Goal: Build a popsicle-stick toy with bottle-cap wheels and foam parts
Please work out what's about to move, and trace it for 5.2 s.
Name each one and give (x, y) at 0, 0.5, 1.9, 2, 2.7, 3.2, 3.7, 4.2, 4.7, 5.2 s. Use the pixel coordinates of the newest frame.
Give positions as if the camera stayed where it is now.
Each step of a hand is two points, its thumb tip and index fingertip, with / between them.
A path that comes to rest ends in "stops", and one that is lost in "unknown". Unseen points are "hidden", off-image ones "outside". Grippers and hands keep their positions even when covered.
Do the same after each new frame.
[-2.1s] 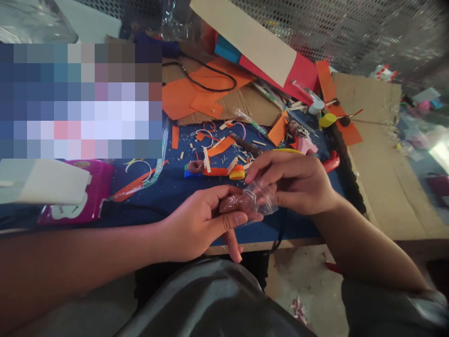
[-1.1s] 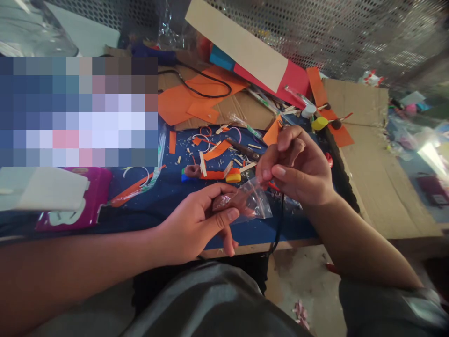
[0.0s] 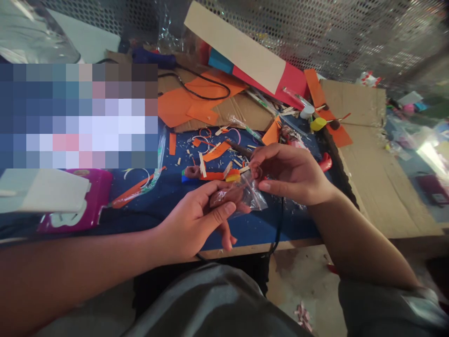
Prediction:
small piece of brown clay: (257, 172) hidden (266, 156) (269, 155) (266, 156) (271, 155) (266, 155) (287, 154) (278, 151) (285, 141)
left hand: (247, 203)/(242, 196) (250, 206)/(243, 206) (243, 198)/(240, 203) (243, 198)/(241, 203) (245, 198)/(241, 202) (244, 198)/(240, 202) (245, 198)/(240, 203) (244, 197)/(240, 202) (244, 197)/(240, 202) (246, 192)/(234, 205)
right hand: (257, 190)/(254, 168) (242, 212)/(242, 185) (272, 158)/(265, 148) (285, 150)/(268, 153) (270, 153)/(261, 152) (292, 140)/(265, 156) (270, 154)/(266, 152) (295, 144)/(290, 170) (284, 137)/(271, 150) (298, 126)/(270, 145)

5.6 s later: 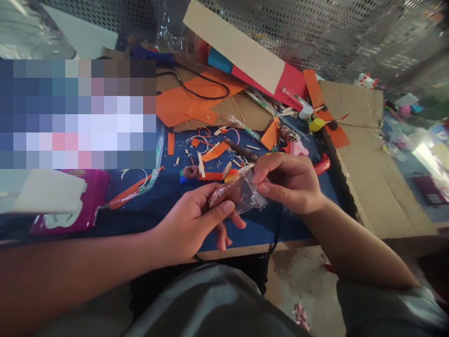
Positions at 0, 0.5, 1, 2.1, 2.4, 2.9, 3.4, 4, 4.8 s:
clear plastic bag of brown clay: (237, 192) (238, 194) (236, 193) (236, 196) (238, 195) (238, 198) (237, 200) (234, 208) (228, 203)
left hand: (248, 199)/(237, 204) (239, 195)/(242, 201) (241, 192)/(244, 182) (239, 191)/(244, 183) (241, 192)/(242, 181) (243, 195)/(246, 184) (234, 189)/(243, 199) (234, 188)/(242, 210) (249, 213)/(240, 182)
right hand: (255, 186)/(253, 183) (250, 191)/(246, 188) (250, 187)/(233, 182) (245, 195)/(235, 184) (244, 204)/(240, 195) (242, 210)/(239, 194) (239, 212)/(236, 197) (239, 222)/(227, 200) (238, 217)/(219, 193)

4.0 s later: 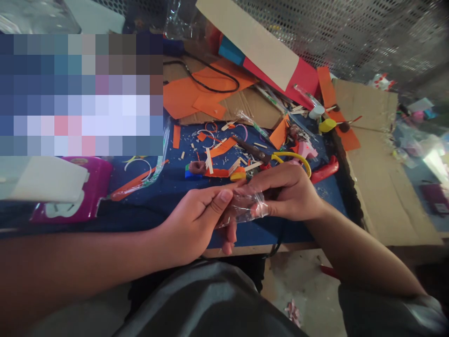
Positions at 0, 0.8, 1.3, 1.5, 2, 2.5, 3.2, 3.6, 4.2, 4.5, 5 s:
clear plastic bag of brown clay: (242, 207) (235, 201) (242, 201) (245, 197) (253, 171) (237, 194) (276, 156) (266, 174) (328, 153) (448, 77) (336, 112)
left hand: (244, 186)/(249, 210) (259, 214)/(246, 181) (260, 224)/(243, 186) (263, 234)/(244, 180) (262, 220)/(244, 188) (257, 200)/(243, 196) (255, 216)/(241, 195) (252, 211)/(242, 196) (233, 202)/(244, 193) stops
right hand: (247, 222)/(234, 198) (245, 216)/(228, 191) (258, 220)/(239, 196) (261, 210)/(247, 200) (261, 190)/(254, 167) (247, 213)/(239, 184) (294, 173)/(276, 157) (273, 189)/(274, 157) (373, 161)/(314, 164) (434, 109)/(347, 142) (359, 127)/(300, 156)

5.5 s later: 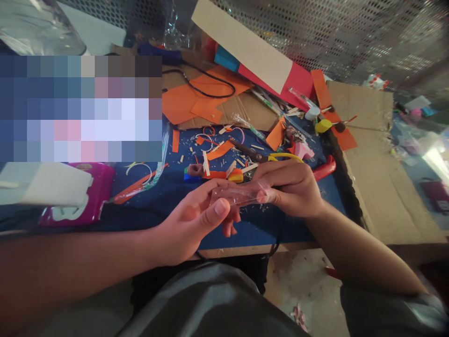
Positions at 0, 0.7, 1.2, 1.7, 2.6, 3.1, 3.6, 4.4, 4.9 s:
small piece of brown clay: hidden hidden hidden (291, 142) (307, 126) (276, 150) (292, 144) hidden hidden
left hand: (230, 198)/(246, 199) (247, 206)/(240, 193) (245, 200)/(242, 198) (243, 192)/(233, 206) (242, 194)/(232, 206) (242, 197)/(234, 205) (239, 198)/(233, 207) (241, 198)/(233, 199) (246, 207)/(239, 198)
right hand: (252, 204)/(246, 201) (241, 210)/(234, 192) (240, 212)/(233, 200) (298, 138)/(288, 137) (317, 115)/(316, 118) (278, 145)/(270, 156) (302, 127)/(294, 154) (253, 184)/(256, 176) (241, 207)/(242, 196)

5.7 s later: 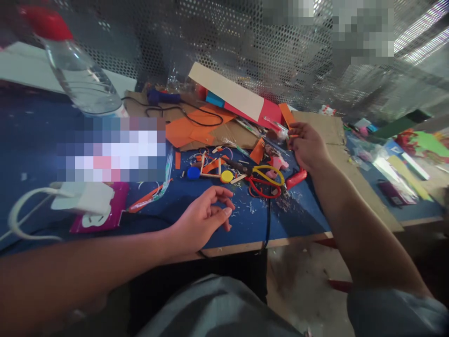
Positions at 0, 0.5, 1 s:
left hand: (237, 209)/(231, 200) (227, 188)/(229, 201) (234, 199)/(232, 212)
right hand: (285, 139)/(289, 127) (224, 194)/(211, 179) (225, 210)/(207, 193)

